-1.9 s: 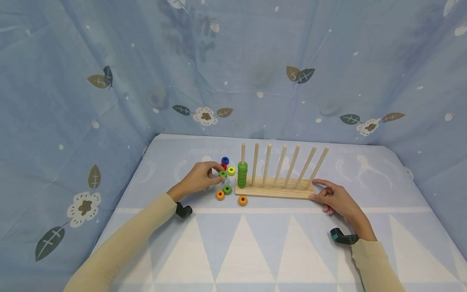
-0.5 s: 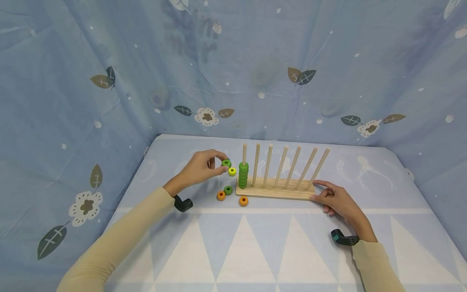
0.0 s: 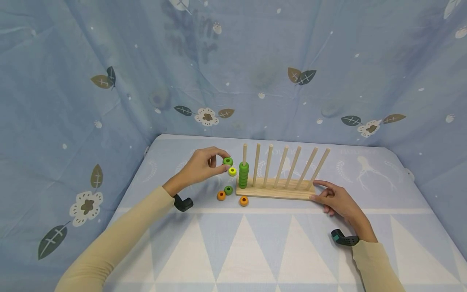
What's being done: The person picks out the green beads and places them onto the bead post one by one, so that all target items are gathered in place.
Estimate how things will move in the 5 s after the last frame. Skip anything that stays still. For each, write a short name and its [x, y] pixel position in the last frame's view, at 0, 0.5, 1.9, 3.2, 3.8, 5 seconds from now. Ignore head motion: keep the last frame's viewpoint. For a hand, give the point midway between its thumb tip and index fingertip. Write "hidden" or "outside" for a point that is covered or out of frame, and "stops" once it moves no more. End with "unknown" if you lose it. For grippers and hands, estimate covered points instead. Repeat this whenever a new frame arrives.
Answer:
green wooden bead: [228, 161] [228, 159] [235, 146] [242, 142] [245, 143] [244, 161]
left hand: [227, 164] [227, 161] [234, 148] [241, 144] [244, 146] [233, 153]

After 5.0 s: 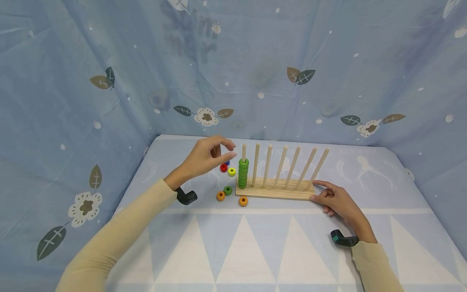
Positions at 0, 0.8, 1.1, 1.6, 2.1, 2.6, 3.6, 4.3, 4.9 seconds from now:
green wooden bead: [228, 191] [228, 191] [228, 191] [228, 191] [228, 191] [228, 191] [228, 189] [224, 185] [223, 181]
left hand: [232, 153] [228, 168] [226, 174] [224, 182] [225, 189] [227, 192] [228, 189] [224, 186] [223, 182]

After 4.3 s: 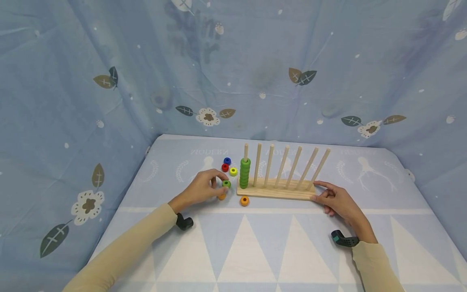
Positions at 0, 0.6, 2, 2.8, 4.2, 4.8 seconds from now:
green wooden bead: [226, 184] [225, 180] [223, 170] [225, 162] [229, 151] [232, 147]
left hand: [225, 186] [224, 181] [223, 171] [224, 164] [229, 153] [230, 149]

